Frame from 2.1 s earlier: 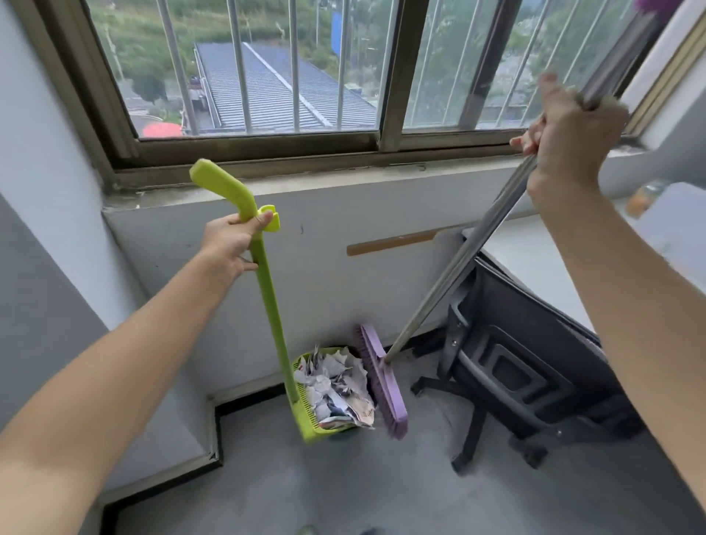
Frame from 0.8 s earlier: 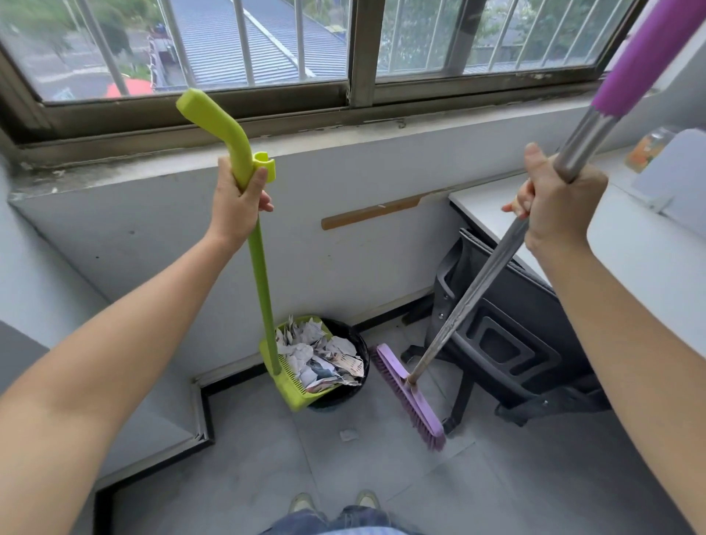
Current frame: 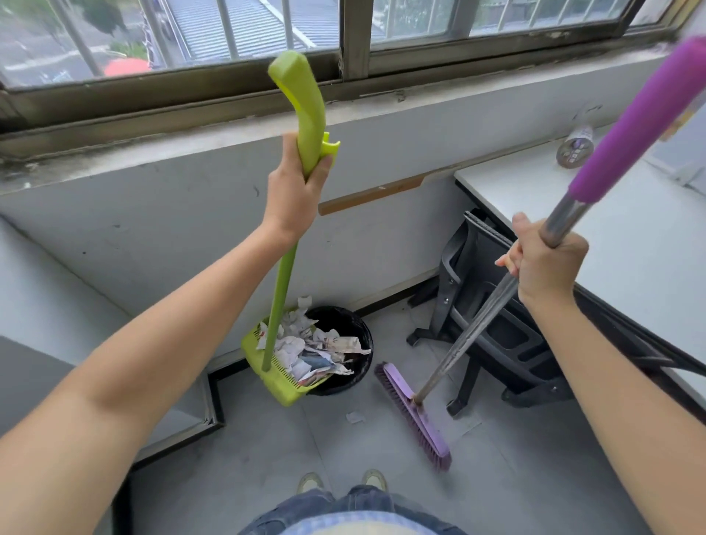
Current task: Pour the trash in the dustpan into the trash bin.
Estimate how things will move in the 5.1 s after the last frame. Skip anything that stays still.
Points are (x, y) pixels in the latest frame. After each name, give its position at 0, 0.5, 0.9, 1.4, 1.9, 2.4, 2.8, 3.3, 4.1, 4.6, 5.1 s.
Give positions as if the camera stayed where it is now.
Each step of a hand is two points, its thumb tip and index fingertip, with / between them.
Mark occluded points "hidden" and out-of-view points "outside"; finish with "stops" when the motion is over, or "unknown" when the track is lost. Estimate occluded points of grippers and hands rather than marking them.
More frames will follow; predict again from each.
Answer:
green long-handled dustpan: (276, 370) (286, 366) (295, 374) (292, 368) (302, 366) (310, 365) (312, 369) (338, 362) (339, 353) (335, 343) (356, 347)
purple broom with metal handle: (499, 298) (500, 320) (504, 319) (506, 334) (524, 346) (530, 351) (546, 360) (554, 368) (546, 370) (550, 378) (552, 380)
pile of paper scraps: (312, 349) (310, 350) (314, 357) (307, 351) (314, 353) (311, 348) (310, 358) (326, 352) (341, 344) (343, 364) (343, 364)
left hand: (325, 155)/(313, 145) (367, 157)/(353, 130) (384, 153)/(370, 125) (423, 171)/(413, 134) (417, 140)/(403, 110) (421, 136)/(405, 110) (459, 143)/(442, 128) (465, 156)/(453, 154) (498, 154)/(485, 150) (543, 157)/(528, 144) (571, 190)/(553, 175)
right hand: (513, 210)/(520, 246) (510, 235)/(514, 271) (512, 240)/(520, 273) (509, 267)/(518, 296) (531, 280)/(539, 309) (535, 288)/(539, 318) (555, 297)/(559, 329) (556, 310)/(567, 338) (542, 315)/(551, 342) (551, 319)/(559, 349) (553, 320)/(555, 351)

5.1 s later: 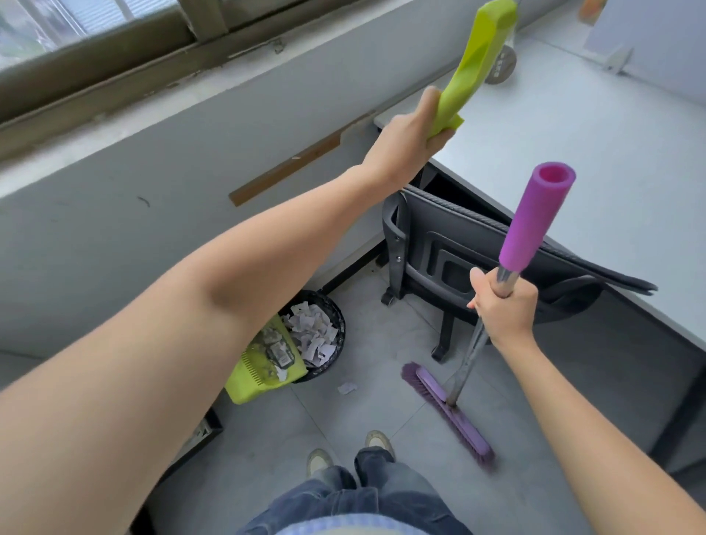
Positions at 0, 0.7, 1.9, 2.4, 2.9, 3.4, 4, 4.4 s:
green long-handled dustpan: (258, 364) (264, 354) (235, 382) (212, 397) (197, 402) (167, 423) outside outside
purple broom with metal handle: (481, 336) (484, 349) (502, 341) (474, 400) (335, 387) (363, 468) (538, 485) (516, 467)
left hand: (453, 126)/(428, 113) (487, 208)/(475, 184) (396, 185)/(385, 168) (383, 196)/(373, 183) (356, 195)/(342, 176) (307, 188)/(290, 169) outside outside
right hand: (473, 273)/(480, 304) (476, 283)/(482, 314) (646, 6)/(661, 167) unknown

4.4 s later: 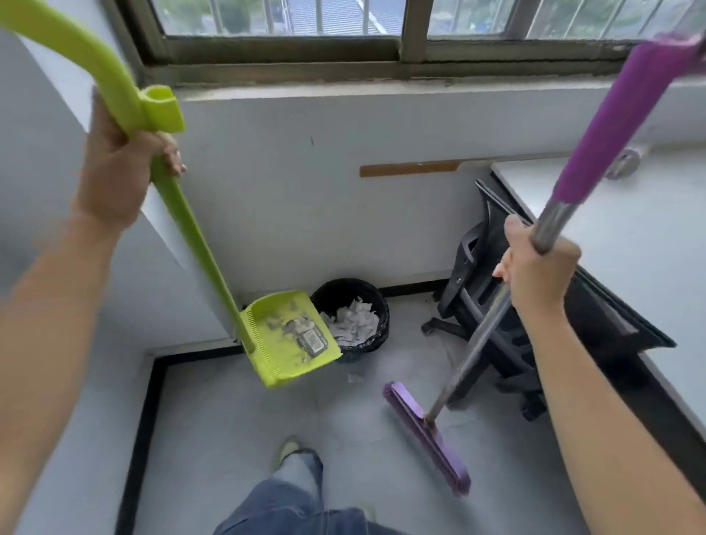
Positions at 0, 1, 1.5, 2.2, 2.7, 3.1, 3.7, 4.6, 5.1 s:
green long-handled dustpan: (282, 336) (259, 394) (246, 399) (229, 324) (333, 297) (345, 304) (346, 284) (260, 423) outside
purple broom with metal handle: (493, 320) (370, 347) (391, 355) (445, 399) (481, 424) (488, 425) (497, 439) (462, 488) (384, 532)
small white paper scrap: (355, 377) (355, 377) (218, 411) (216, 345) hidden hidden hidden hidden hidden
left hand: (161, 141)/(149, 118) (224, 344)/(223, 345) (219, 341)/(216, 342) (277, 86)/(253, 69) (475, 297)/(486, 274) (496, 324)/(513, 301) (503, 344)/(511, 325) (318, 284)/(318, 240) (165, 457)/(157, 438)
right hand: (504, 218)/(510, 251) (366, 318)/(384, 340) (417, 320)/(414, 326) (455, 364)/(468, 383) (496, 397)/(511, 420) (508, 396)/(520, 421) (516, 408)/(533, 437) (475, 455)/(492, 472) (396, 504)/(415, 523)

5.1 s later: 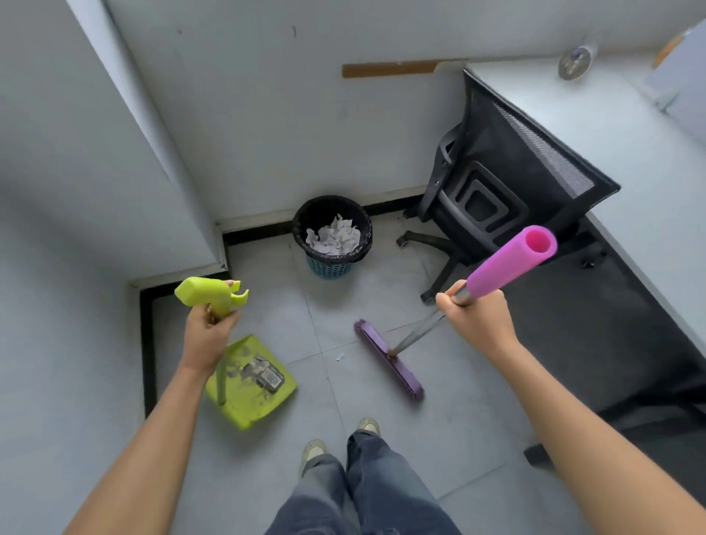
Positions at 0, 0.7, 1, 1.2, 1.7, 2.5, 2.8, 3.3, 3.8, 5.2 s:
green long-handled dustpan: (245, 381) (253, 399) (264, 390) (272, 374) (345, 244) (390, 172) (397, 170) (403, 157) (383, 160) (99, 253)
purple broom with metal handle: (436, 319) (401, 342) (450, 336) (479, 327) (511, 290) (543, 245) (539, 246) (551, 244) (472, 205) (137, 165)
left hand: (238, 308)/(235, 285) (222, 369)/(223, 335) (216, 351)/(223, 320) (215, 301)/(217, 267) outside (517, 175)/(497, 180) (529, 174)/(518, 168) (541, 105)/(522, 94) outside (31, 193)/(23, 186)
right hand: (444, 297)/(458, 308) (422, 303)/(429, 317) (491, 268)/(488, 288) (515, 272)/(523, 288) (507, 257)/(535, 269) (544, 220)/(569, 229) (542, 218)/(567, 226) (556, 201)/(556, 222) (452, 162)/(467, 183) (120, 144)/(125, 143)

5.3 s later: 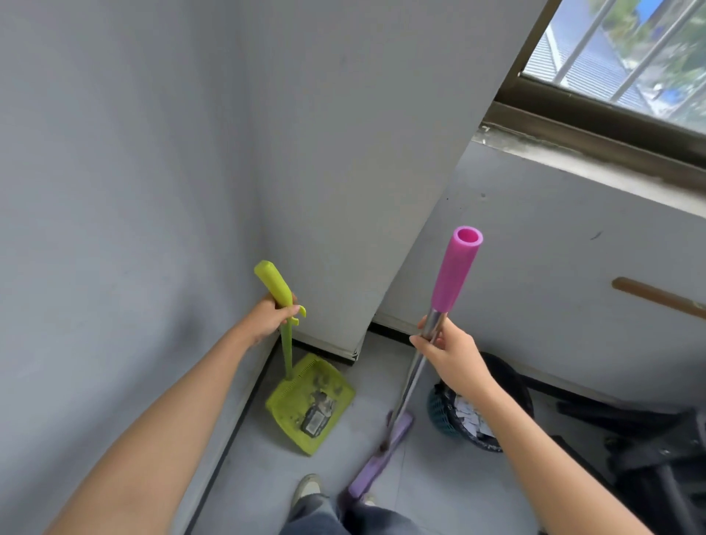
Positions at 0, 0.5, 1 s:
green long-handled dustpan: (306, 399) (293, 411) (289, 416)
purple broom with metal handle: (417, 367) (327, 329) (289, 322)
left hand: (297, 307)/(299, 304) (260, 308)/(249, 304) (207, 387)/(195, 384)
right hand: (410, 334)/(416, 331) (306, 275)/(316, 280) (258, 269)/(260, 253)

